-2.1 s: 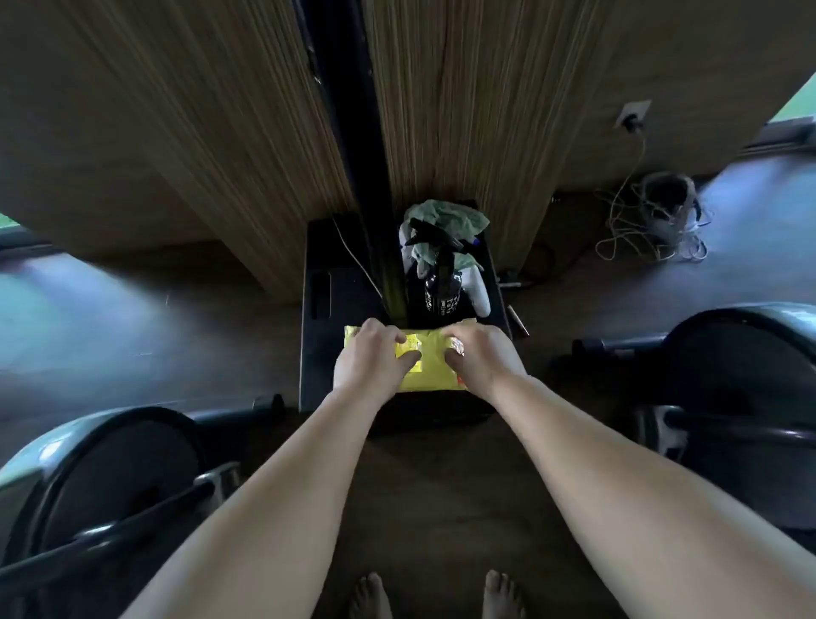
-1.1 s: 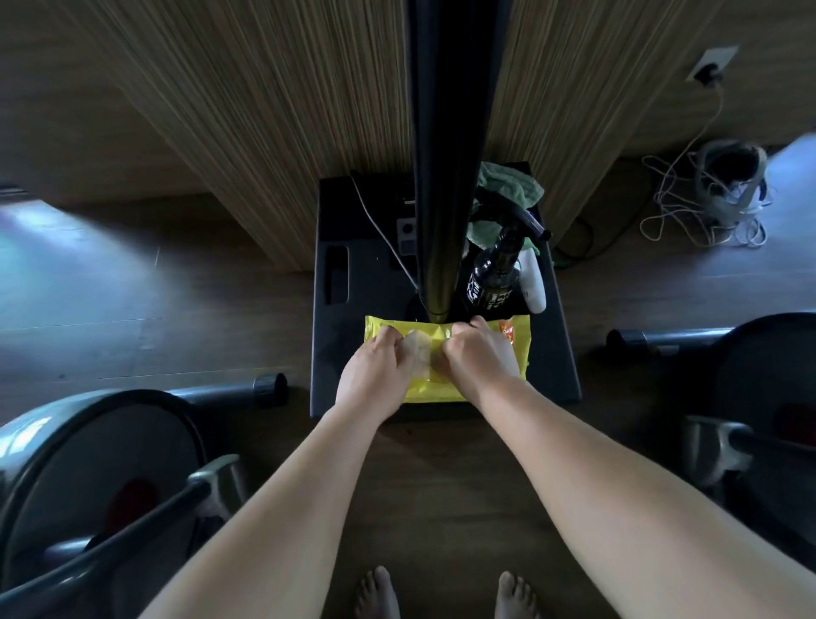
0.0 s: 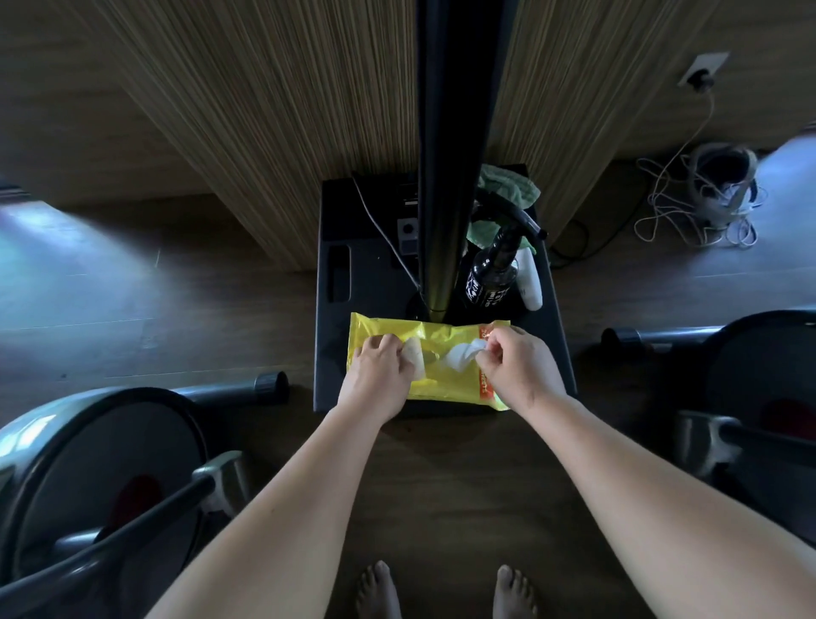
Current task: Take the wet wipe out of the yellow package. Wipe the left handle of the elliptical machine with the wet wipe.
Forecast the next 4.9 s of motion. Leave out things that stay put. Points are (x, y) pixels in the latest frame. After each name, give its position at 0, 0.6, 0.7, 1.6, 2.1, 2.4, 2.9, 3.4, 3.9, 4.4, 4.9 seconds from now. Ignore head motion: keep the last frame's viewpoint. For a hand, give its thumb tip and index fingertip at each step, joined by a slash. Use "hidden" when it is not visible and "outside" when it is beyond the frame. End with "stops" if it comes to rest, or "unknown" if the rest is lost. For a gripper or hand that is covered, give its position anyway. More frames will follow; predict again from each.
yellow wet wipe package: (428, 362) (429, 359) (431, 360) (459, 410) (459, 410) (459, 410) (459, 410) hidden hidden hidden hidden
white wet wipe: (464, 354) (463, 364) (468, 362) (712, 513) hidden hidden hidden hidden hidden hidden hidden
left hand: (407, 350)/(400, 357) (440, 384)/(445, 352) (450, 385)/(444, 344) (714, 557)/(718, 514) unknown
right hand: (485, 349)/(493, 355) (475, 361)/(474, 359) (485, 356)/(485, 359) (728, 498)/(707, 520) unknown

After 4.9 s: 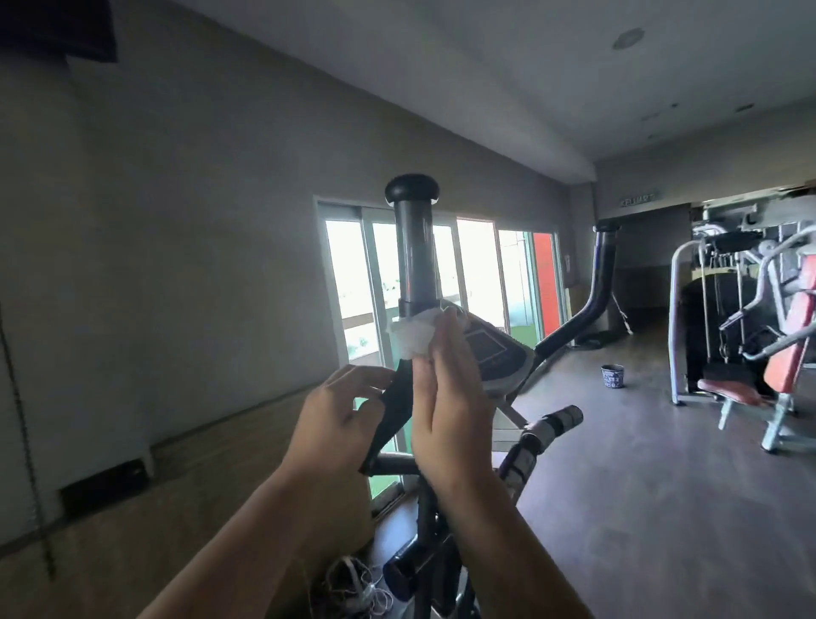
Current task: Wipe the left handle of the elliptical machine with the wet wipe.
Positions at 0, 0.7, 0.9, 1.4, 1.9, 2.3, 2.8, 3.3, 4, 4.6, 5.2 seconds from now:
white wet wipe: (416, 334) (427, 349) (419, 328) (409, 356) (398, 369) (406, 337) (394, 377) (384, 381) (355, 403) (356, 437) (346, 452)
left hand: (375, 404)/(400, 380) (381, 401)/(402, 380) (380, 402)/(403, 380) (373, 409)/(391, 389) (364, 404)/(384, 387) (374, 404)/(384, 390) (369, 413)/(380, 395) (366, 419)/(362, 411) (371, 418)/(376, 422) (368, 415)/(360, 419) (369, 424)/(376, 426)
right hand: (421, 357)/(436, 319) (437, 362)/(438, 335) (441, 344)/(446, 318) (412, 377)/(409, 338) (424, 372)/(394, 348) (429, 353)/(403, 322) (393, 406)/(395, 373) (377, 403)/(390, 370) (339, 421)/(366, 413) (348, 447)/(360, 439) (343, 460)/(346, 456)

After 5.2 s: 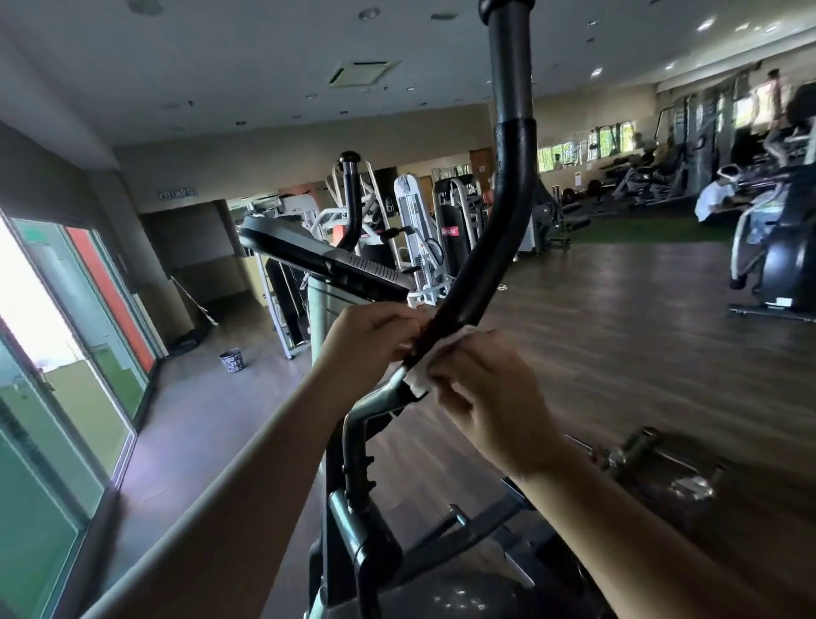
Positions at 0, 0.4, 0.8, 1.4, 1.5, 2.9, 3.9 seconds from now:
white wet wipe: (431, 361) (429, 356) (458, 324) (493, 280) (516, 220) (492, 291) (529, 316)
left hand: (410, 327)/(425, 320) (410, 329)/(435, 323) (424, 318)/(440, 304) (460, 283)/(481, 245) (464, 281)/(484, 241) (464, 292)/(472, 256) (516, 323)/(509, 289)
right hand: (435, 372)/(435, 364) (436, 353)/(455, 365) (462, 323)/(475, 329) (497, 285)/(498, 265) (525, 227)/(527, 210) (486, 302)/(506, 293) (533, 312)/(539, 320)

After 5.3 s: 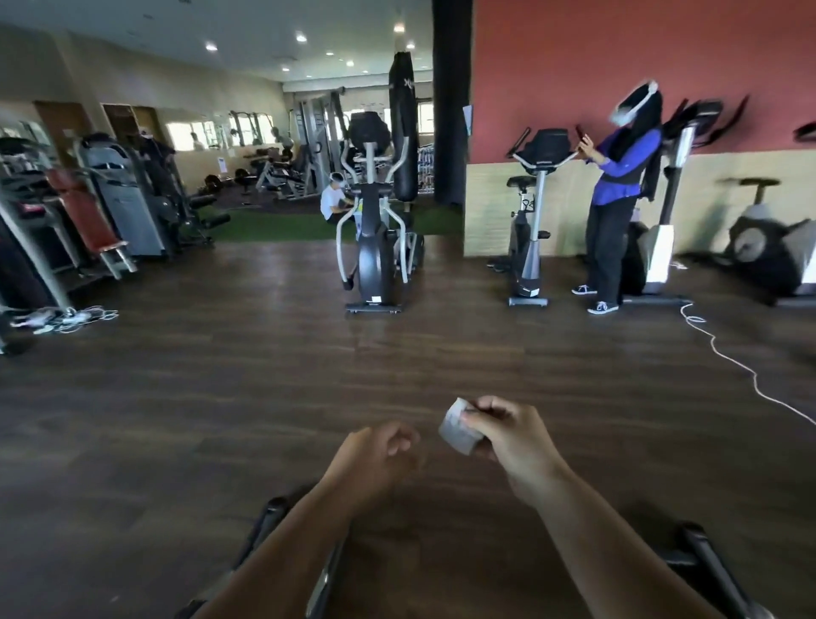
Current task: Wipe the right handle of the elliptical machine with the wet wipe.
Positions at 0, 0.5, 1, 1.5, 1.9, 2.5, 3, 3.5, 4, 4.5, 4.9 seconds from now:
white wet wipe: (460, 426) (478, 315) (365, 277) (237, 268) (101, 297) outside outside hidden hidden hidden hidden
left hand: (425, 457)/(419, 444) (456, 336)/(453, 334) (353, 296)/(351, 296) (233, 291)/(230, 294) (103, 325)/(98, 328) outside outside unknown
right hand: (462, 420)/(472, 433) (478, 312)/(479, 315) (365, 277)/(366, 274) (241, 270)/(248, 265) (99, 297)/(97, 296) outside outside unknown

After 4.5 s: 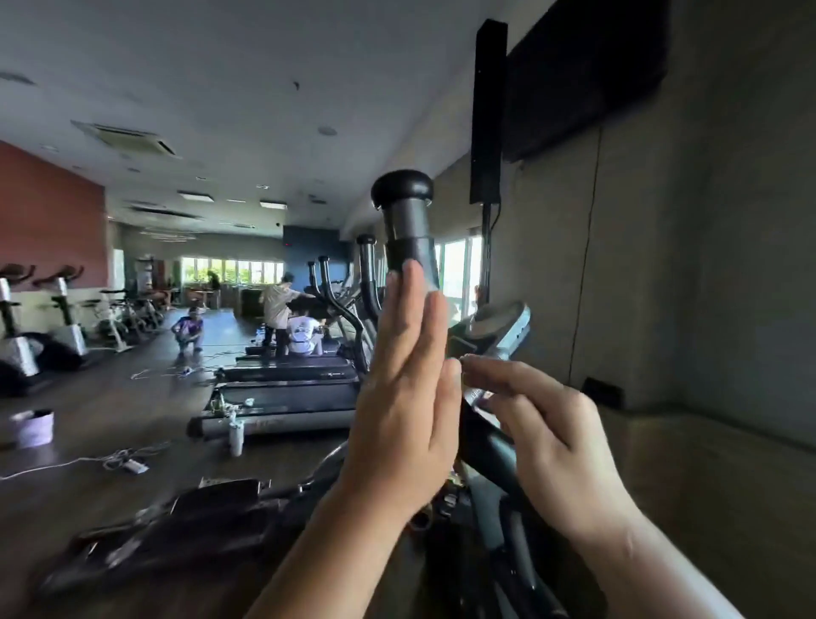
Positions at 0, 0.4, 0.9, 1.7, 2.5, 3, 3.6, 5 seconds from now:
white wet wipe: (412, 306) (430, 295) (446, 293) (441, 275) (512, 428) (496, 440) (533, 479) (523, 497)
left hand: (446, 365)/(433, 306) (400, 376)/(411, 297) (399, 380)/(411, 296) (450, 374)/(420, 288) (444, 421)/(420, 356) (445, 444)/(419, 380) (460, 501)/(467, 466) (515, 511)/(511, 503)
right hand: (499, 393)/(458, 363) (449, 381)/(435, 317) (439, 361)/(446, 284) (461, 307)/(421, 279) (531, 421)/(489, 421) (528, 467)/(504, 442) (541, 498)/(531, 498) (550, 470)/(528, 445)

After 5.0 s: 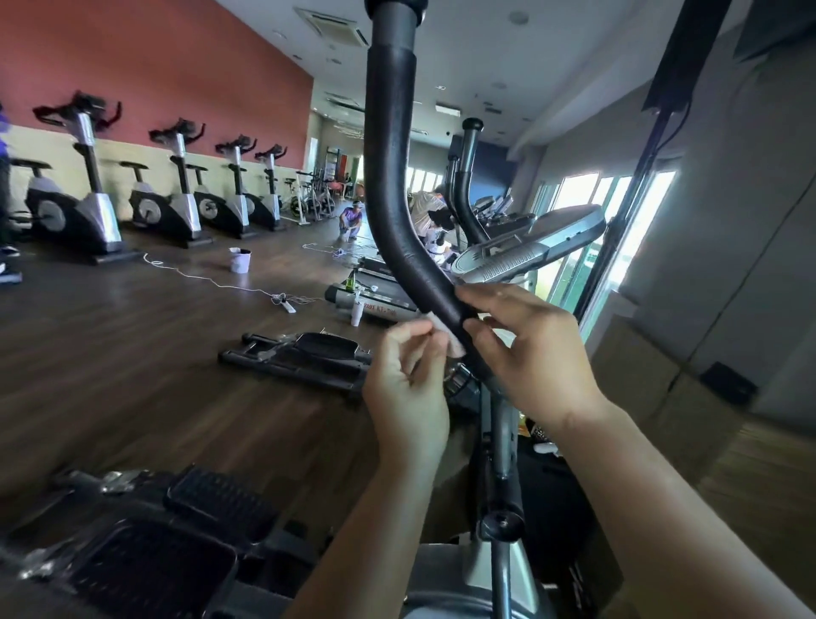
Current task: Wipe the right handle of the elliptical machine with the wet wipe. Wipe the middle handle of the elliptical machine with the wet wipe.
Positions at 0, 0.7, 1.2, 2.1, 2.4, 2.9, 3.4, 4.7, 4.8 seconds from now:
white wet wipe: (445, 334) (408, 292) (371, 184) (401, 86) (409, 101) (230, 126) outside outside outside
left hand: (435, 343)/(429, 331) (402, 303)/(396, 288) (373, 203)/(372, 179) (348, 123)/(371, 80) (350, 141)/(373, 90) (203, 209)/(208, 186) outside outside outside
right hand: (477, 321)/(463, 291) (465, 307)/(453, 281) (439, 275)/(431, 252) (416, 103)/(423, 93) (399, 115)/(413, 130) (237, 129)/(232, 135) outside outside outside

